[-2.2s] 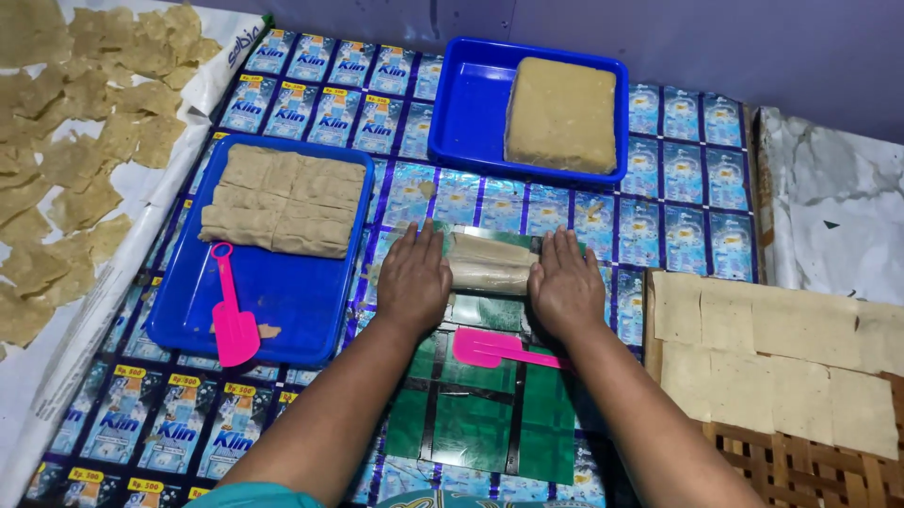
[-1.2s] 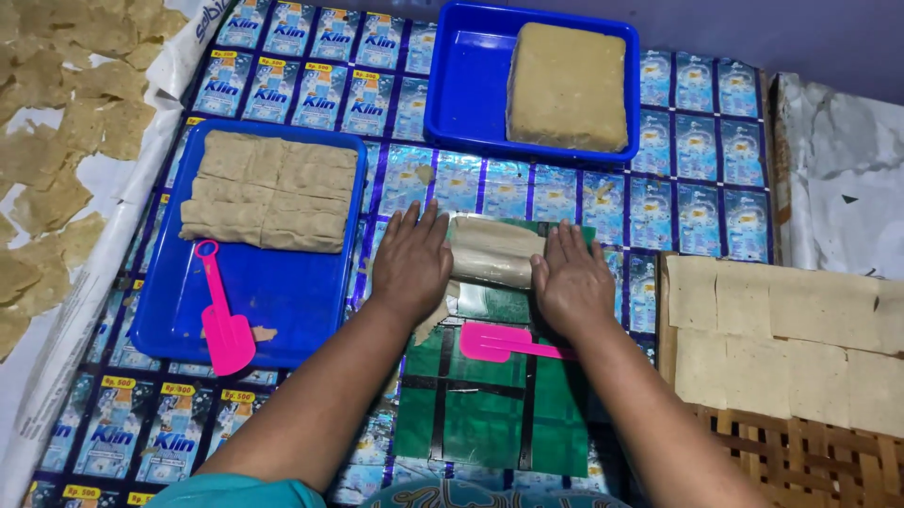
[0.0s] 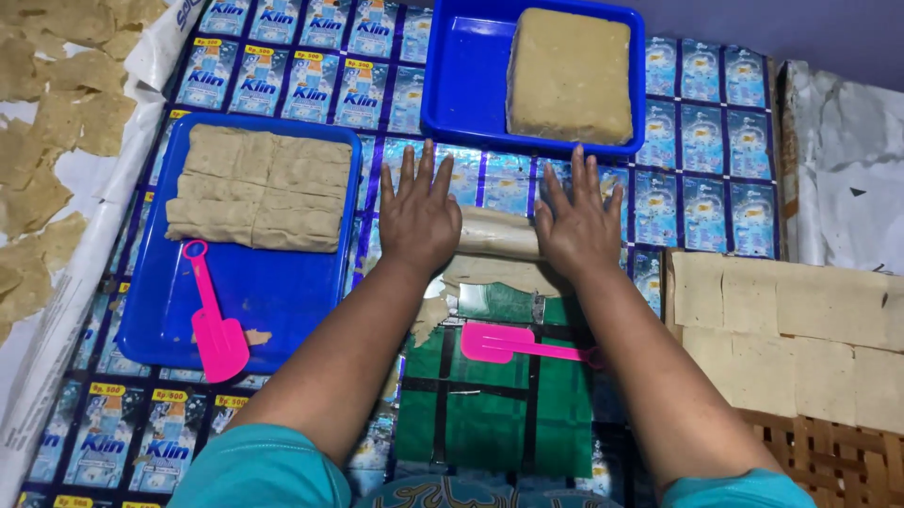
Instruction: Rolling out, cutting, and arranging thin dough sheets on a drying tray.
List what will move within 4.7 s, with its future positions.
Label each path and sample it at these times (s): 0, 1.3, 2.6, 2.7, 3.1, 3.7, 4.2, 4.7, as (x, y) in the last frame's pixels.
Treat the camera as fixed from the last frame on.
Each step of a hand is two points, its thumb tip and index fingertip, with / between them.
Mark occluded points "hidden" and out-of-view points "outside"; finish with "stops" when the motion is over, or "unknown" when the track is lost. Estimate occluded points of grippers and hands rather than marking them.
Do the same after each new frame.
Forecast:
wooden rolling pin: (497, 236) (492, 281) (489, 287) (486, 281) (496, 232) (499, 228) (424, 219) (409, 228)
pink plastic spatula: (517, 346) (517, 346) (517, 346) (517, 346) (517, 346) (503, 336) (504, 366) (536, 343)
left hand: (451, 198)/(448, 158) (441, 246)/(442, 200) (441, 293)/(440, 256) (444, 302)/(441, 260) (459, 201)/(450, 168) (485, 243)/(457, 198) (420, 286)/(392, 250) (418, 295)/(416, 264)
right hand: (539, 204)/(548, 169) (531, 249)/(539, 214) (542, 300)/(555, 256) (527, 316)/(547, 269) (541, 208)/(554, 176) (509, 326)/(529, 307) (506, 377)/(514, 371) (535, 340)/(545, 334)

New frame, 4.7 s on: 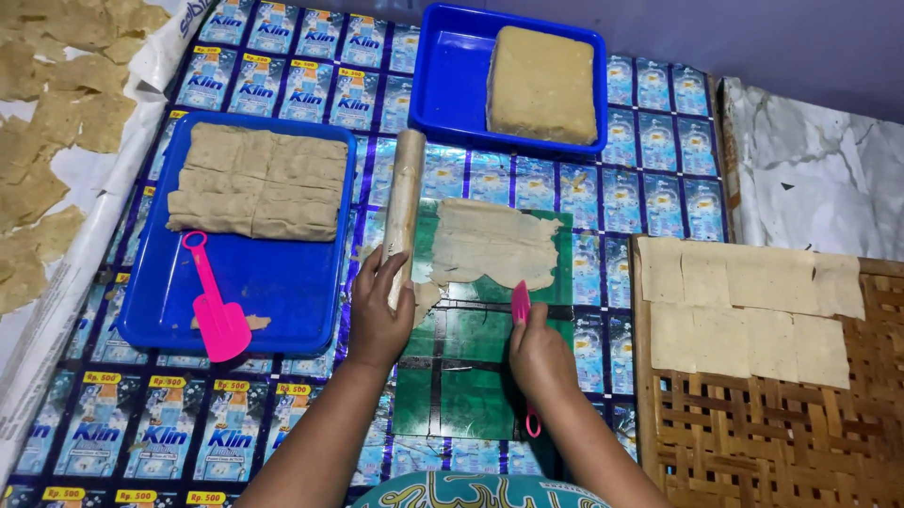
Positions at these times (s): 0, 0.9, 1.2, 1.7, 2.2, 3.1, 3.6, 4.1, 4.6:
pink plastic spatula: (523, 327) (524, 266) (529, 233) (463, 302) (451, 290) (467, 212) (582, 323) (559, 257) (607, 250)
dough scrap: hidden hidden hidden (535, 245) (535, 245) (535, 245) (535, 245) (543, 228) (593, 218)
right hand: (521, 326)/(530, 321) (524, 261)/(532, 263) (529, 228)/(538, 229) (464, 302)/(474, 302) (453, 290)/(463, 289) (470, 210)/(482, 206) (568, 327)/(572, 303) (564, 258)/(561, 251) (609, 253)/(613, 244)

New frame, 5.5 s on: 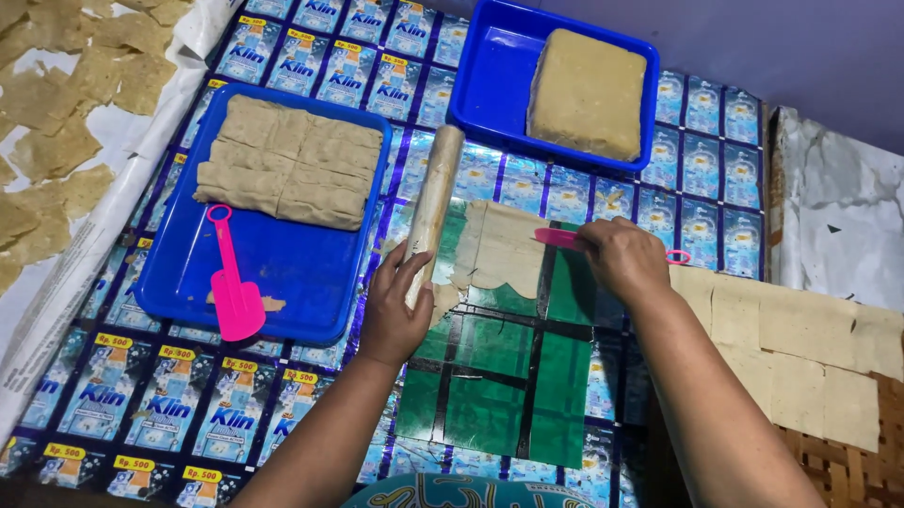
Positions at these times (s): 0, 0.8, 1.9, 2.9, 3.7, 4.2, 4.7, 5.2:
wooden rolling pin: (432, 214) (428, 211) (430, 214) (432, 219) (432, 226) (433, 222) (429, 226) (435, 240)
pink plastic spatula: (582, 243) (516, 220) (556, 278) (556, 331) (592, 264) (586, 253) (574, 289) (555, 300)
thin dough sheet: (508, 251) (508, 251) (508, 251) (508, 251) (508, 251) (508, 251) (508, 251) (522, 265)
left hand: (428, 286)/(433, 255) (425, 284)/(430, 252) (427, 286)/(430, 255) (428, 292)/(433, 260) (429, 295)/(435, 265) (429, 292)/(435, 263) (427, 301)/(434, 269) (511, 260)/(520, 258)
right hand: (588, 246)/(588, 244) (520, 223)/(521, 220) (561, 278)/(567, 284) (548, 331)/(546, 341) (598, 281)/(596, 273) (574, 250)/(574, 246) (557, 291)/(562, 305) (550, 296)/(543, 314)

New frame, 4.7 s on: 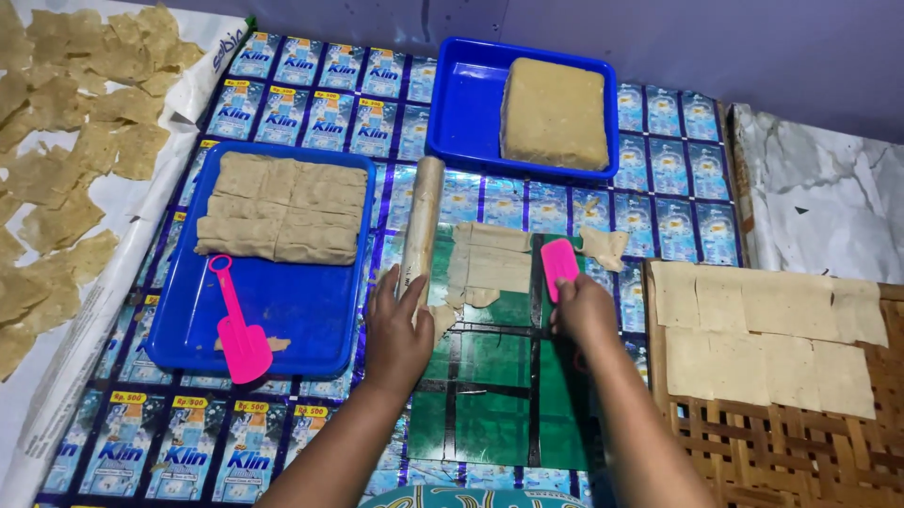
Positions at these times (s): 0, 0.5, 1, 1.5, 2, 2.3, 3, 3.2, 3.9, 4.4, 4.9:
wooden rolling pin: (420, 240) (429, 256) stops
pink plastic spatula: (564, 284) (547, 297) (512, 287) (552, 307) (528, 322) stops
thin dough sheet: (499, 262) (513, 268) (506, 265) (495, 253) (509, 283) (560, 337) outside outside outside outside (898, 398)
left hand: (425, 309)/(428, 279) (501, 265)/(510, 262) (497, 246)/(509, 259) (498, 260)/(497, 259) (496, 278)/(500, 263) (533, 324)/(533, 308) (576, 391)/(572, 348) stops
right hand: (547, 288)/(555, 301) (542, 293)/(538, 312) (511, 305)/(517, 303) (546, 320)/(555, 320) (580, 297)/(552, 287) (609, 340)/(594, 326) outside outside outside outside outside

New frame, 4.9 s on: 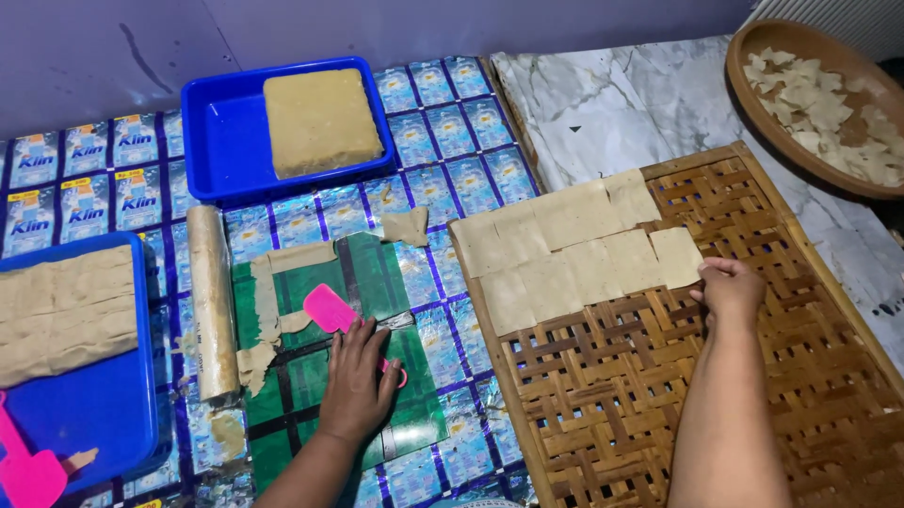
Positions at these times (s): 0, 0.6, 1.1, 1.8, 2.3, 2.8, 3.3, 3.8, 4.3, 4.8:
wooden rolling pin: (212, 302) (212, 302) (212, 302) (212, 302) (212, 302) (212, 302) (227, 286) (216, 281) stops
pink plastic spatula: (347, 325) (347, 325) (347, 325) (347, 325) (347, 325) (362, 326) (331, 347) (366, 351) (390, 335) (401, 320)
thin dough sheet: (677, 257) (699, 237) (676, 183) (669, 190) (665, 197) stops
left hand: (398, 364)/(384, 330) (397, 364)/(383, 330) (398, 366)/(386, 332) (397, 365)/(385, 331) (399, 364)/(388, 333) (369, 359)/(374, 351) (259, 356)/(260, 332) (284, 367)/(282, 341) (281, 363)/(276, 337) (267, 362)/(270, 345)
right hand: (706, 267)/(706, 263) (737, 228)/(731, 225) (709, 193)/(706, 187) (695, 197)/(713, 199) (708, 206)/(703, 201) (381, 332)/(391, 329) (314, 379)/(325, 350) (354, 377)/(361, 368) (404, 351)/(383, 330) (412, 336)/(390, 316)

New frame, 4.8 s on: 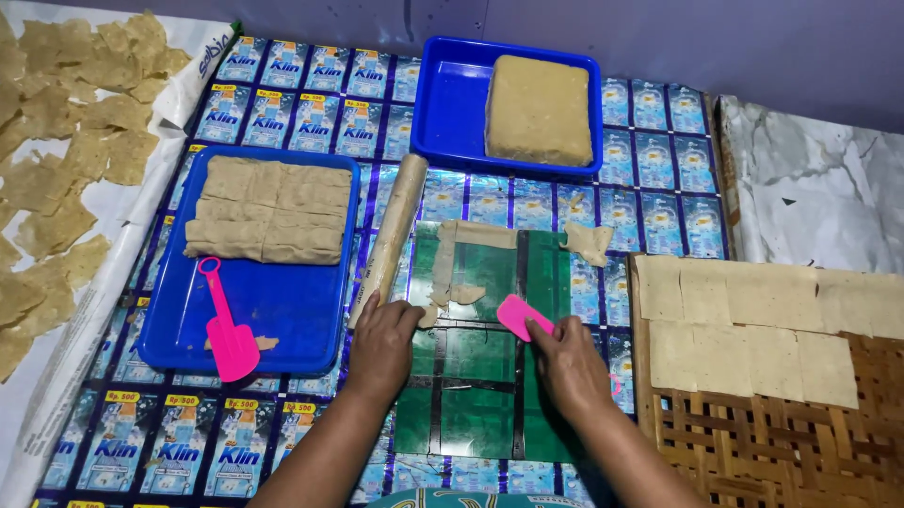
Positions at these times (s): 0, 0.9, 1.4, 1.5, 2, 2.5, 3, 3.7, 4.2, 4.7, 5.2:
wooden rolling pin: (390, 240) (390, 240) (390, 240) (390, 240) (390, 240) (390, 240) (390, 240) (389, 232) (487, 226) (477, 224) (477, 226)
pink plastic spatula: (541, 332) (486, 292) (465, 255) (490, 257) (608, 256) (569, 204) (514, 225) (483, 358) stops
dough scrap: (588, 243) (588, 243) (588, 243) (588, 243) (583, 231) (528, 203) (492, 229) (486, 225) hidden hidden hidden
ragged dough trimming strips: (445, 251) (445, 249) (460, 226) (452, 227) (496, 227) (474, 217) (487, 234) (480, 203) stops
left hand: (411, 325)/(419, 310) (403, 313)/(418, 297) (407, 266)/(421, 247) (421, 256)/(434, 236) (480, 252)/(480, 210) (435, 237)/(444, 207) (484, 244)/(490, 219) (390, 274)/(371, 232) (460, 246)/(470, 208) (449, 181)/(437, 199) (441, 185)/(430, 177)
right hand: (546, 351)/(530, 323) (504, 312)/(487, 292) (479, 276)/(468, 261) (494, 270)/(495, 268) (593, 263)/(606, 253) (534, 217)/(544, 213) (512, 232)/(505, 219) (474, 360)/(487, 309) (517, 202)/(532, 209) (516, 200)/(521, 208) (519, 199)/(515, 177)

